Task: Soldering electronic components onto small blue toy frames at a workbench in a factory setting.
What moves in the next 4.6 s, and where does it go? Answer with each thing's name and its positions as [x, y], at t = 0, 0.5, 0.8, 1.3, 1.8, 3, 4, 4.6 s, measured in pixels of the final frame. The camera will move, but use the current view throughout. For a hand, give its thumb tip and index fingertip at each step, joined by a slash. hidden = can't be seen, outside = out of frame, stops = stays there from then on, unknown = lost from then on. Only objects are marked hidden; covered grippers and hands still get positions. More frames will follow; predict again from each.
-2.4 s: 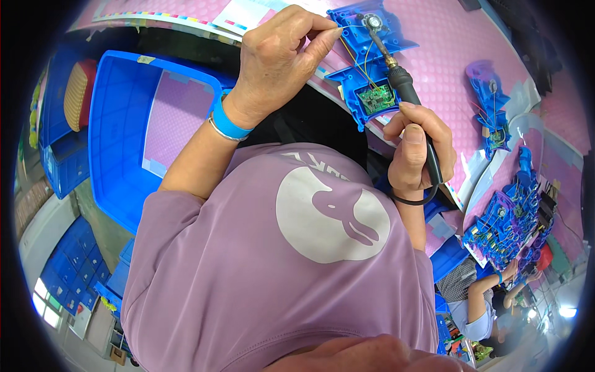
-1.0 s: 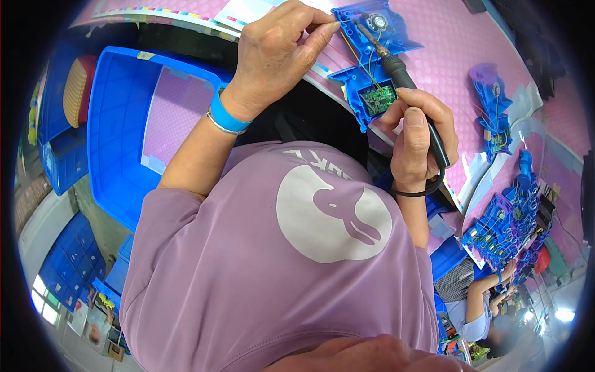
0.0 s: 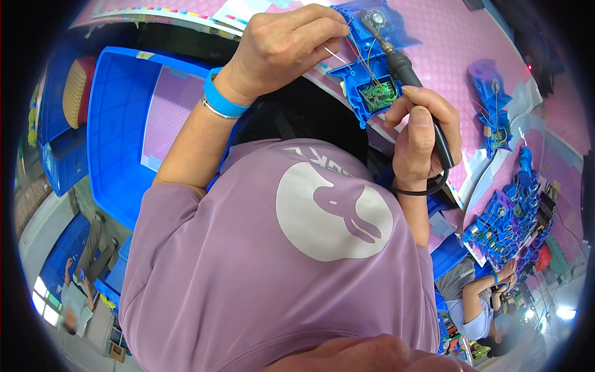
soldering iron: [400, 66] [396, 67] [397, 67] [400, 67] [402, 69] [413, 77] stops
solder wire: [335, 55] [338, 52] [337, 50] [337, 50] [326, 57] [343, 61] [353, 56] [353, 52]
left hand: [343, 32]/[343, 25] [344, 34]/[341, 28] [342, 33]/[340, 27] [341, 35]/[339, 28] [348, 31]/[352, 28] [361, 49]/[362, 40] [362, 46]/[369, 33] [355, 45]/[368, 33]
right hand: [415, 111]/[408, 87] [411, 109]/[404, 85] [411, 109]/[405, 85] [414, 111]/[408, 86] [417, 112]/[409, 95] [427, 122]/[419, 103] stops

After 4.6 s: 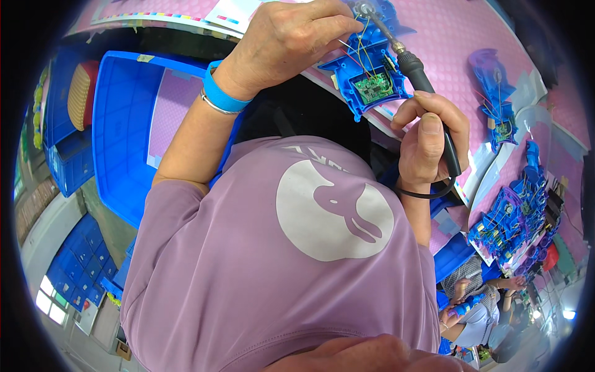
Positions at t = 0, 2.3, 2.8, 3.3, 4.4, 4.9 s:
soldering iron: [411, 66] [501, 133] [461, 83] [454, 93] [399, 82] [407, 84]
solder wire: [346, 45] hidden hidden hidden [351, 31] [348, 25]
blue toy frame with circuit board: [496, 100] [485, 93] [388, 67] [389, 66] [381, 65] [381, 65]
left hand: [349, 38]/[359, 25] [458, 64]/[467, 67] [330, 33]/[340, 27] [338, 30]/[355, 23] [337, 31]/outside [328, 29]/outside
right hand: [426, 113]/[420, 94] [492, 130]/[512, 121] [428, 106]/[445, 94] [416, 121]/[431, 107] [404, 128]/[402, 107] [416, 135]/[414, 111]

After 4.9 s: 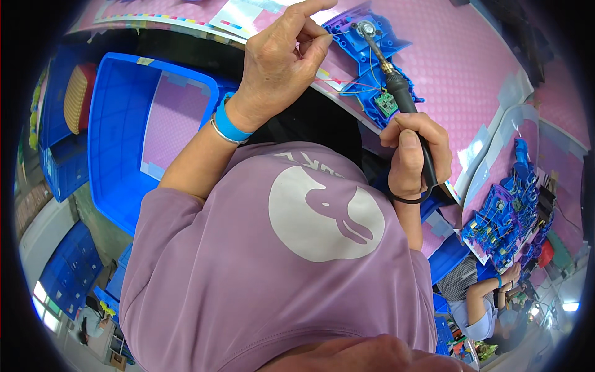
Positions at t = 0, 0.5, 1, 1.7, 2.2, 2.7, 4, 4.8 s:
soldering iron: [397, 86] [383, 78] [382, 78] [384, 76] [384, 75] [386, 74] hidden [409, 89]
solder wire: [342, 33] [338, 35] [339, 33] [312, 95] [312, 96] [324, 70] [320, 64] [325, 91]
left hand: [324, 36]/outside [321, 37]/outside [324, 33]/outside [321, 84]/[332, 73] [332, 59]/[342, 52] [332, 50]/[339, 41] [334, 49]/[337, 43] [346, 61]/[355, 53]
right hand: [407, 134]/[404, 111] [397, 118]/[391, 101] [397, 118]/[390, 100] unknown

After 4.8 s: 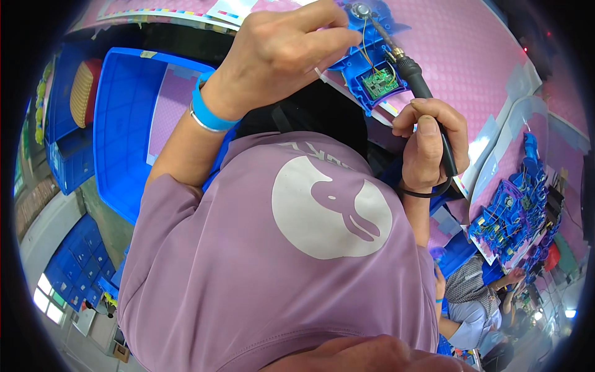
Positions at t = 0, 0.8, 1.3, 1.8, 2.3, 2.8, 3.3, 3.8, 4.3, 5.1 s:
soldering iron: [409, 72] [399, 65] [398, 62] [406, 66] [410, 67] [425, 73] [449, 100] [421, 89] [377, 20] [414, 84]
solder wire: [321, 75] [337, 50] [339, 47] [343, 47] [341, 42] hidden hidden hidden hidden hidden
blue toy frame with circuit board: [369, 55] [369, 55] [369, 55] [369, 55] [369, 55] [369, 55] [322, 1] outside hidden hidden
left hand: [342, 45]/[351, 36] [346, 34]/[355, 25] [346, 32]/[354, 23] [345, 32]/[354, 24] [344, 34]/[351, 23] [322, 67]/[336, 50] outside outside [339, 76]/[345, 64] [381, 130]/[389, 122]
right hand: [423, 119]/[418, 96] [416, 108]/[407, 93] [414, 105]/[407, 88] [420, 114]/[414, 91] [426, 116]/[421, 92] [438, 121]/[431, 98] [456, 144]/[450, 123] [425, 129]/[421, 112] [347, 71]/[372, 41] [503, 204]/[513, 218]

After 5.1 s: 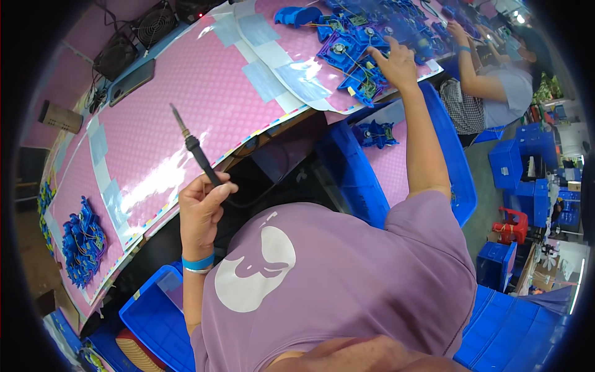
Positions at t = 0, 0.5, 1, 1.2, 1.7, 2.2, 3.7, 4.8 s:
soldering iron: [196, 151] [220, 108] [118, 177] [112, 191] [115, 191] [114, 199] [108, 208] [107, 216]
blue toy frame with circuit board: [370, 74] [312, 54] [203, 92] [177, 105] [180, 134] stops
blue toy frame with circuit board: hidden [280, 71] [172, 118] [151, 135] stops
blue toy frame with circuit board: hidden [243, 87] [147, 126] [126, 143] stops
blue toy frame with circuit board: [311, 19] [311, 19] [311, 19] [311, 19] [252, 42] [187, 109] stops
bunch of blue toy frames: hidden hidden [355, 9] [355, 9] [355, 9] [355, 9] [229, 77] [223, 68]
left hand: [225, 186]/[225, 175] [239, 153]/[239, 145] [143, 190]/[146, 190] [136, 198]/[139, 195] [140, 202]/[141, 195] [138, 210]/[139, 202] [133, 216]/[132, 206] [129, 219]/[127, 209]
right hand: [368, 49]/[389, 37] [292, 69]/[302, 50] [193, 126]/[187, 106] [185, 113]/[178, 98] [254, 44]/[253, 26] [205, 66]/[194, 44] [228, 71]/[224, 53] [414, 37]/[428, 35]

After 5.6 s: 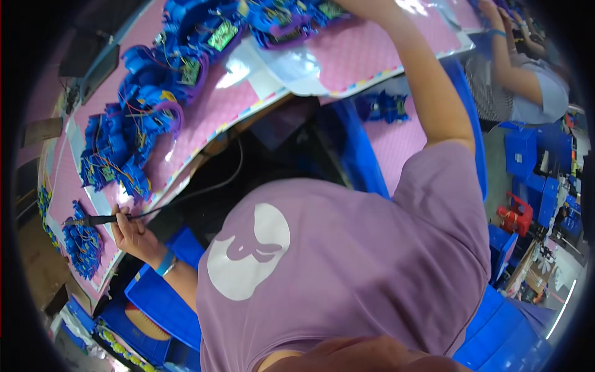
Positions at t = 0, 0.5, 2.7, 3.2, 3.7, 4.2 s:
soldering iron: [98, 219] [95, 217] [104, 213] [119, 195] [111, 193] [109, 154]
blue toy frame with circuit board: [132, 169] [132, 169] [132, 169] [132, 169] [132, 169] [110, 190]
blue toy frame with circuit board: [110, 160] [110, 160] [110, 160] [110, 160] [110, 160] [100, 179]
bunch of blue toy frames: [290, 19] [240, 48] [228, 31] stops
left hand: [118, 215]/[115, 205] [114, 213]/[111, 202] [133, 214]/[134, 200] [162, 233]/[150, 218] [106, 208]/[90, 200] [108, 193]/[99, 178]
right hand: outside [269, 2]/outside outside [162, 216]/[137, 229] [139, 208]/[124, 218] [143, 172]/[121, 183]

